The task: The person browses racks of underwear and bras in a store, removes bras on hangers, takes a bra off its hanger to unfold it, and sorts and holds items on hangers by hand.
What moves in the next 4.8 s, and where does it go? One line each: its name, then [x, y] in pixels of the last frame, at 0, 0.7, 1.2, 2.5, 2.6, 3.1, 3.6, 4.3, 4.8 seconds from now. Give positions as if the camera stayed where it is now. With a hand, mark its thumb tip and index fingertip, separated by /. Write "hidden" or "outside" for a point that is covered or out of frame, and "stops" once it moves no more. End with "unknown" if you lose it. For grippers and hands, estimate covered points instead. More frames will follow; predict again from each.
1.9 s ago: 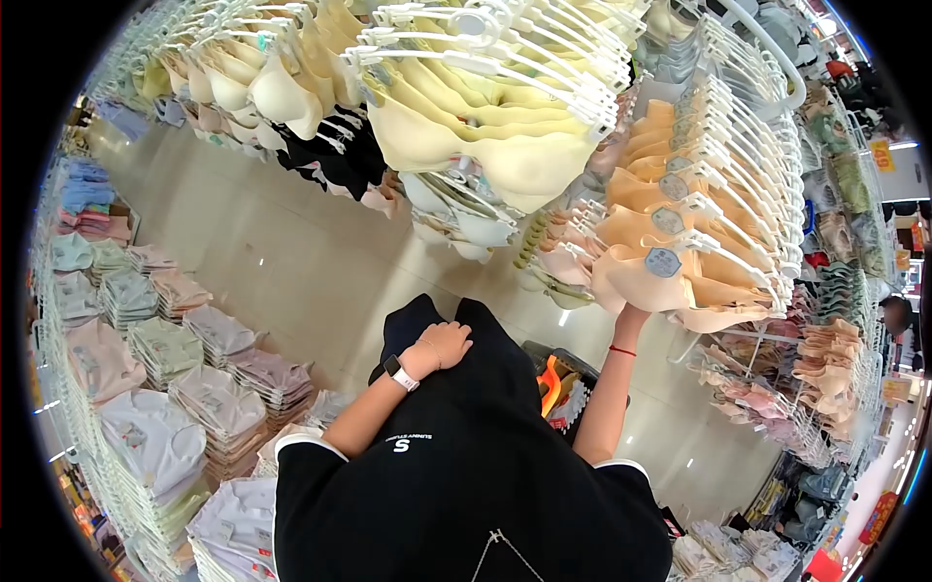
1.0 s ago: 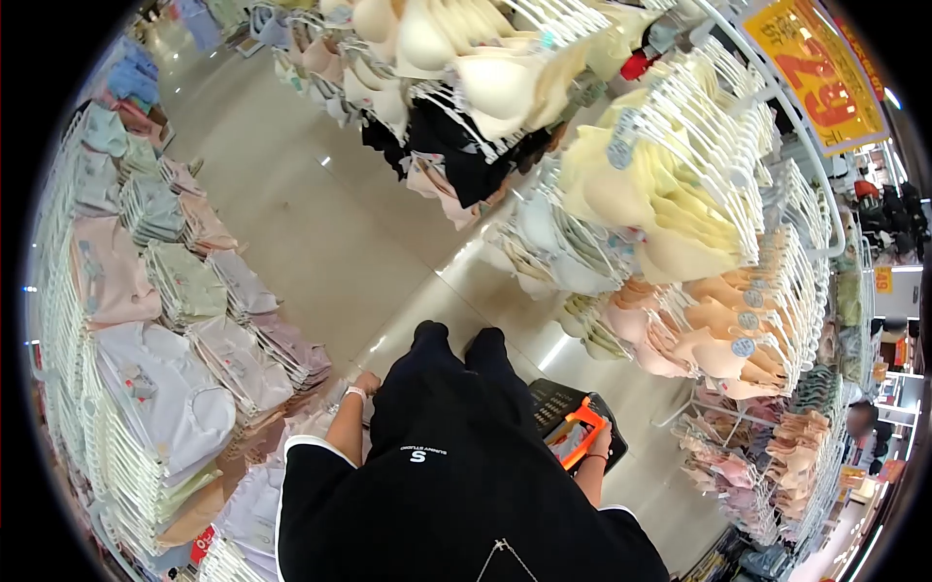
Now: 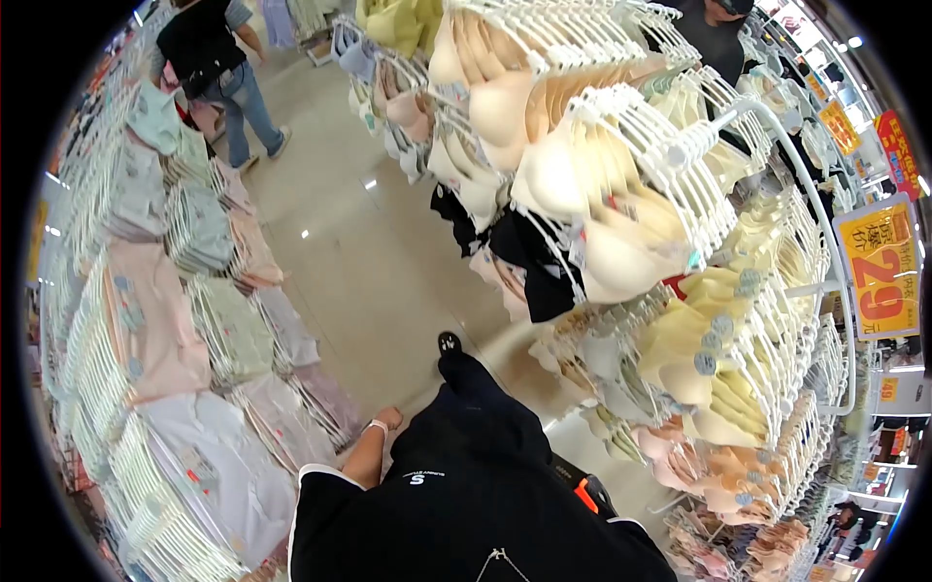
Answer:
black shopping basket with orange handle: [582, 489] [550, 446] [515, 419] [484, 377] [480, 372] [427, 322] [406, 284] [403, 282] [397, 278]
left hand: [399, 416]/[399, 423] [386, 344]/[386, 348] [315, 300]/[314, 305] [310, 219]/[307, 227] [313, 212]/[311, 219] [282, 189]/[280, 197] [298, 171]/[297, 179] [387, 70]/[399, 64] [380, 65]/[385, 65]
right hand: [584, 486]/[582, 488] [556, 437]/[553, 440] [513, 412]/[507, 411] [484, 360]/[475, 363] [484, 351]/[474, 354] [424, 264]/[422, 275] [388, 221]/[391, 233] [389, 221]/[390, 232] [385, 204]/[385, 217]

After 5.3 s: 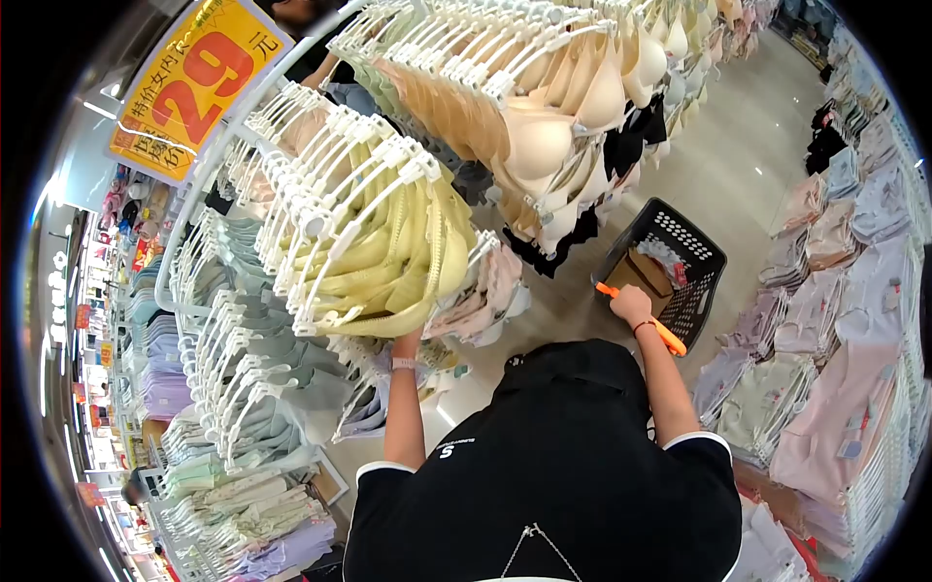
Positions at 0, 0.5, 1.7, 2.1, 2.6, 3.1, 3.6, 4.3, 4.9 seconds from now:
black shopping basket with orange handle: [660, 276] [661, 286] [664, 286] [662, 286] [654, 288] [651, 291] [641, 286] stops
left hand: [424, 309]/[419, 301] [424, 304]/[415, 297] [433, 294]/[430, 283] [440, 296]/[434, 285] [440, 297]/[433, 287] [433, 297]/[427, 288] [433, 298]/[430, 292] [441, 304]/[437, 309] [440, 305]/[433, 301]
right hand: [617, 297]/[622, 299] [610, 315]/[615, 315] [612, 313]/[615, 314] [611, 315]/[616, 315] [602, 328]/[610, 328] [585, 334]/[598, 315] [470, 283]/[458, 269] [471, 280]/[467, 275] [474, 285]/[465, 278]

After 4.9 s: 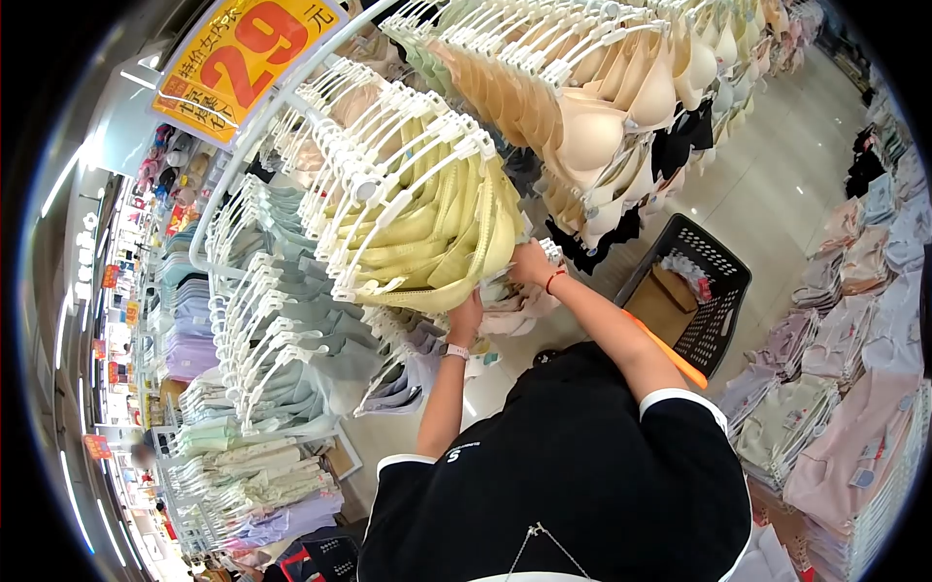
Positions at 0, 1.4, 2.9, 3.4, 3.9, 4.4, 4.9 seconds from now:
bunch of pink and cream bras on hangers: [517, 297] [518, 289] [587, 352] [606, 357] [615, 362] [632, 350] [636, 353]
left hand: [479, 288]/[472, 284] [493, 287]/[484, 279] [530, 347]/[547, 322] [535, 285]/[560, 296] [567, 181]/[580, 192] [614, 331]/[634, 261] [631, 360]/[610, 297]
right hand: [515, 271]/[507, 263] [533, 265]/[526, 259] [685, 329]/[684, 321] [713, 339]/[718, 340] [708, 324]/[717, 322] [728, 336]/[731, 331] [696, 346]/[697, 326]

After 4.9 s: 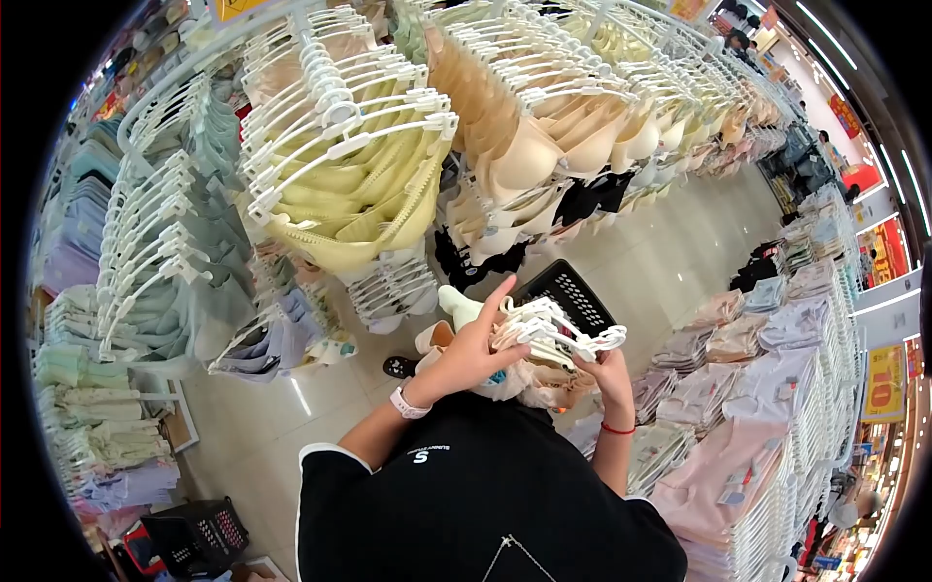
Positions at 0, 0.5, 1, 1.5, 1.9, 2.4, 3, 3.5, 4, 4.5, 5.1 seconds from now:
bunch of pink and cream bras on hangers: [524, 349] [514, 360] [490, 340] [485, 314] [481, 302] [482, 309] [478, 344] [489, 336] [487, 341] [486, 338] [503, 334]
bunch of blue and green bras on hangers: hidden hidden hidden hidden hidden [423, 268] [462, 303] [500, 286] stops
left hand: [528, 347]/[516, 289] [499, 362]/[495, 334] [369, 262]/[365, 250] [346, 253]/[341, 248] [344, 255]/[338, 252] [384, 286]/[378, 274] [446, 304]/[435, 292] [496, 326]/[488, 312] [498, 333]/[500, 321] [456, 306]/[481, 291] [488, 345]/[488, 308]
right hand: [575, 359]/[578, 342] [560, 358]/[561, 349] [540, 351]/[538, 346] [528, 328]/[527, 320] [523, 313]/[519, 308] [519, 322]/[514, 313] [504, 337]/[498, 323] [523, 330]/[519, 294] [521, 323]/[520, 305] [539, 312]/[541, 303] [565, 310]/[565, 299]

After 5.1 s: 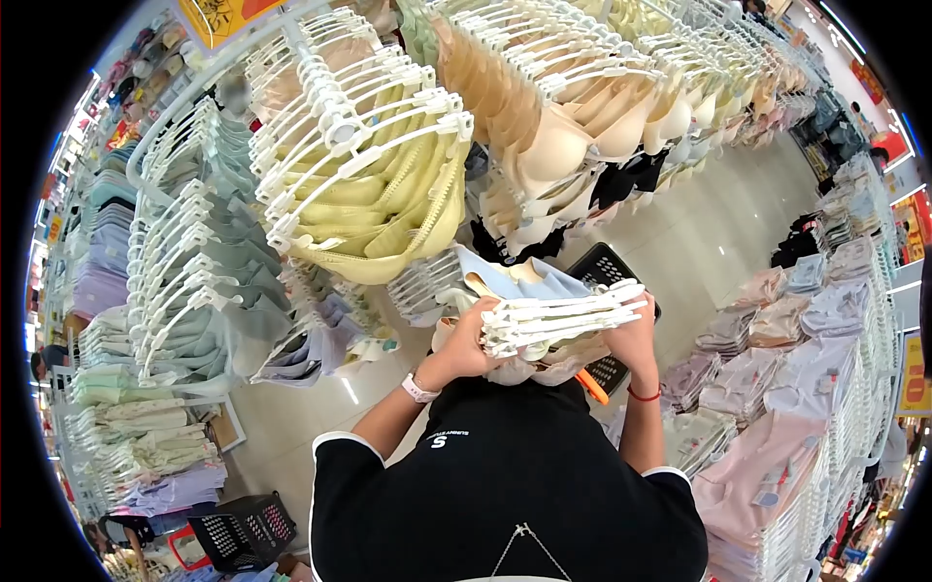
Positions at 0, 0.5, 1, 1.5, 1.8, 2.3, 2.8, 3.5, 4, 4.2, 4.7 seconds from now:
bunch of pink and cream bras on hangers: [539, 340] [529, 351] [525, 363] [526, 374] [535, 374] [531, 367] stops
bunch of blue and green bras on hangers: [532, 291] [520, 306] [511, 311] [527, 313] [535, 310] [527, 307] [527, 304] [518, 306] stops
left hand: [523, 354]/[522, 315] [521, 364]/[514, 340] [523, 384]/[526, 362] [525, 402]/[530, 386] [524, 400]/[527, 384] [527, 390]/[528, 371] [525, 393]/[530, 375] [523, 385]/[528, 358] stops
right hand: [602, 311]/[601, 300] [586, 368]/[578, 334] [610, 342]/[603, 328] [549, 388]/[540, 372] [574, 359]/[569, 340] [543, 396]/[538, 362] [560, 390]/[553, 365] [544, 394]/[549, 349] [546, 379]/[545, 358] [544, 384]/[539, 361] [544, 380]/[547, 350]

